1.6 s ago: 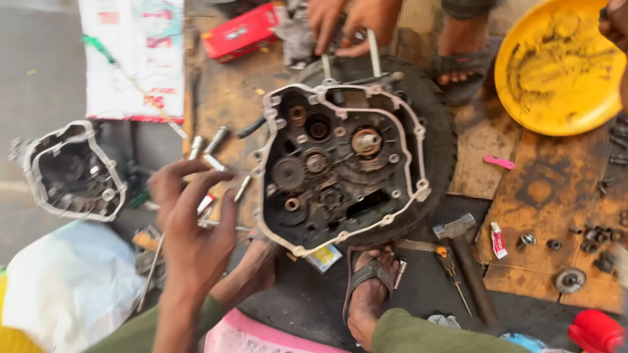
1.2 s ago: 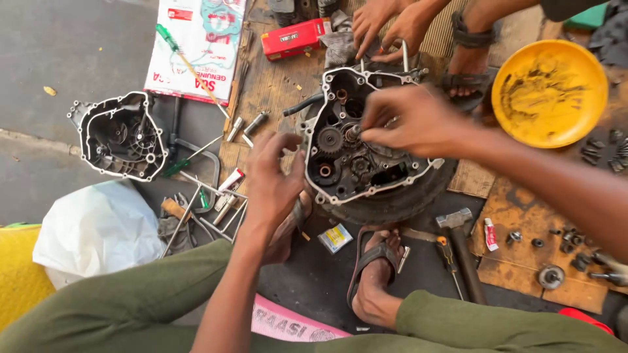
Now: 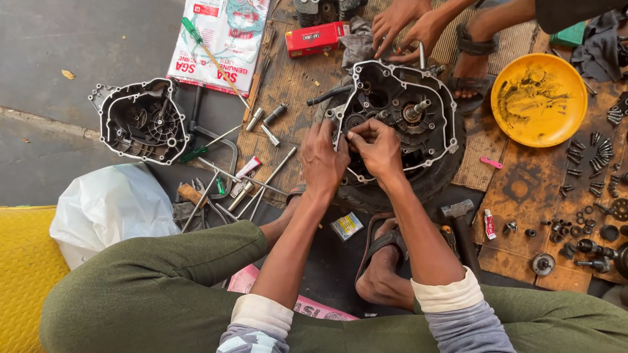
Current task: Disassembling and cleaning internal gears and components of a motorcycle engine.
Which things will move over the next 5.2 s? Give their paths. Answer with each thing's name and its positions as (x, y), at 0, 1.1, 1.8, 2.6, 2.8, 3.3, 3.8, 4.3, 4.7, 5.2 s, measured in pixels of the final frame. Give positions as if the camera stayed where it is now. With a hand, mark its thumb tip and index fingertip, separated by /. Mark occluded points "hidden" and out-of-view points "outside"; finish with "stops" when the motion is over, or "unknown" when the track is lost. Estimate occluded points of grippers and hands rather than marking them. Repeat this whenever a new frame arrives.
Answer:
left hand: (343, 137)/(334, 127) (342, 144)/(342, 131) (335, 145)/(345, 124) (336, 139)/(343, 120) (339, 138)/(346, 113) (344, 141)/(345, 104) (343, 138)/(334, 118) (343, 141)/(346, 122) (343, 134)/(346, 116) (334, 120)/(331, 111)
right hand: (350, 135)/(352, 134) (348, 131)/(351, 124) (348, 129)/(348, 123) (357, 131)/(355, 122) (354, 137)/(356, 128) (352, 138)/(356, 122) (351, 138)/(357, 128) (353, 144)/(354, 139) (348, 143)/(351, 139) (348, 137)/(355, 125)

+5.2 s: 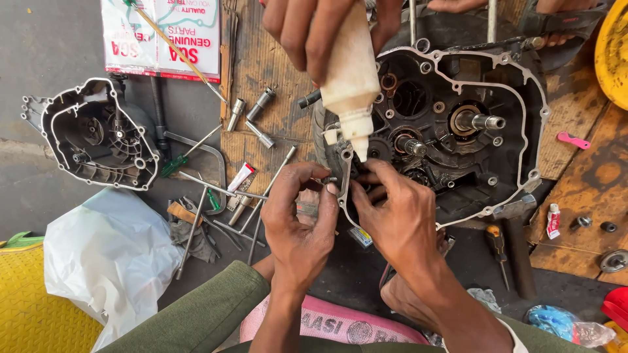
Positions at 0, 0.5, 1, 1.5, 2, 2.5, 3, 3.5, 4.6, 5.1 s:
small dark bolt: hidden hidden (364, 179) (441, 192) (509, 270) outside (454, 305) (511, 225) (365, 161) (360, 168)
left hand: (328, 186)/(322, 174) (329, 190)/(323, 177) (324, 191)/(318, 183) (238, 216)/(260, 232) (213, 325)/(240, 336) outside (242, 303)/(245, 300) (258, 284)/(259, 268) (296, 212)/(303, 215) (301, 190)/(308, 194)
right hand: (353, 187)/(363, 164) (358, 185)/(363, 168) (369, 183)/(374, 175) (467, 199)/(451, 193) (542, 291)/(516, 271) outside (496, 318)/(477, 305) (526, 231)/(523, 230) (370, 161)/(371, 147) (362, 172)/(364, 163)

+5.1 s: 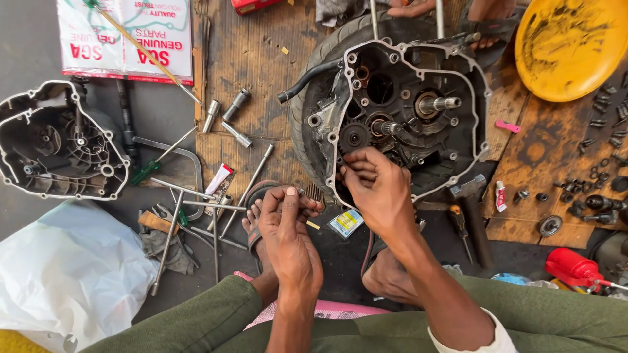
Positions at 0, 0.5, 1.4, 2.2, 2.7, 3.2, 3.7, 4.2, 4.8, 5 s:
small dark bolt: (342, 166) (342, 161) (344, 160) (344, 155) stops
small steel bolt: hidden hidden (303, 185) (303, 182) (305, 179) (309, 172) stops
left hand: (290, 191)/(297, 195) (294, 184)/(300, 184) (296, 185)/(301, 184) (295, 183)/(301, 182) (296, 180)/(302, 179) (304, 175)/(302, 172) stops
right hand: (345, 169)/(346, 161) (346, 168)/(351, 159) (345, 163)/(344, 171) (344, 166)/(348, 146) (346, 166)/(348, 145) (343, 166)/(355, 149) (344, 164)/(353, 144) (344, 163)/(351, 143) (344, 167)/(352, 145) (347, 164)/(356, 147)

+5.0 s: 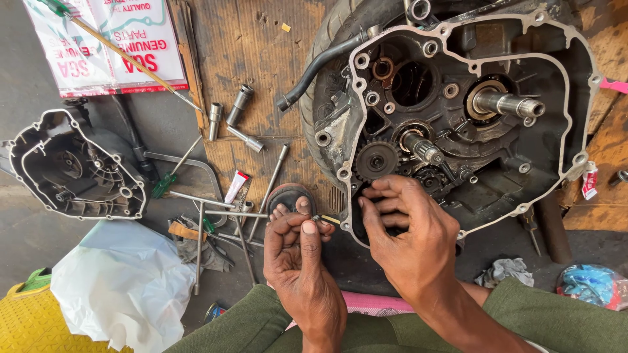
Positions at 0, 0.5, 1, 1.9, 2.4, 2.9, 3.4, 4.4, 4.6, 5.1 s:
small steel bolt: (315, 218) (320, 216) (314, 206) (310, 207) (309, 209) (309, 211) (309, 209) (310, 211) (314, 209) (358, 215)
left hand: (310, 223)/(309, 219) (315, 222)/(310, 214) (310, 217)/(303, 208) (302, 217)/(300, 208) (304, 216)/(301, 208) (301, 217)/(299, 210) (302, 216)/(300, 210) (303, 219)/(299, 210) (312, 219)/(305, 211) (354, 230)/(360, 216)
right hand: (364, 203)/(377, 181) (359, 206)/(367, 182) (365, 208)/(375, 187) (375, 207)/(390, 187) (380, 208)/(396, 188) (377, 210)/(388, 178) (375, 210)/(388, 178) (378, 202)/(386, 176) (382, 200)/(387, 176) (373, 229)/(373, 216)

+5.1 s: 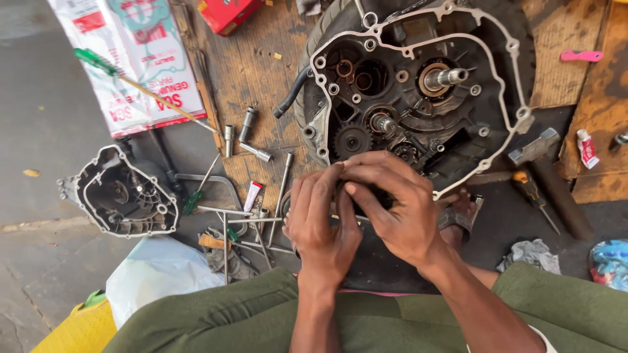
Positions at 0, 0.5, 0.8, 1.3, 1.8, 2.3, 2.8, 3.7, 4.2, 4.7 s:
small steel bolt: hidden (291, 205) (269, 210) (270, 216) (272, 211) (274, 210) (275, 210) (281, 208) hidden hidden
left hand: (341, 183)/(339, 164) (307, 196)/(298, 184) (280, 198)/(277, 195) (282, 200)/(279, 196) (283, 196)/(283, 194) (286, 194)/(285, 191) (286, 196)/(285, 190) (292, 191)/(290, 187) (312, 190)/(308, 187) (327, 200)/(322, 196)
right hand: (355, 180)/(352, 167) (351, 182)/(351, 168) (363, 169)/(361, 160) (359, 170)/(356, 157) (356, 170)/(354, 155) (354, 169)/(354, 153) (356, 170)/(354, 153) (355, 173)/(352, 152) (353, 177)/(349, 162) (356, 168)/(352, 158)

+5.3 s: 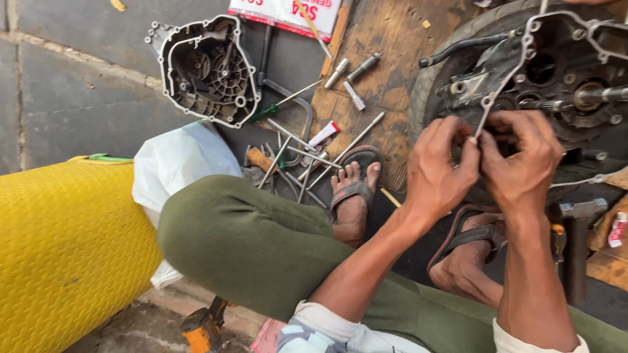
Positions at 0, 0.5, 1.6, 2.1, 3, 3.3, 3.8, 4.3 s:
steel T-handle socket wrench: (345, 151) (345, 151) (342, 166) (506, 246) outside outside outside outside
left hand: (472, 139)/(466, 134) (448, 145)/(441, 142) (333, 187)/(333, 177) (511, 305)/(496, 236) outside outside outside outside
right hand: (486, 135)/(492, 124) (487, 135)/(492, 124) (481, 137)/(490, 129) (516, 197)/(516, 189) (585, 120)/(582, 107) (576, 118)/(580, 93) (523, 124)/(564, 79) (570, 120)/(589, 115)

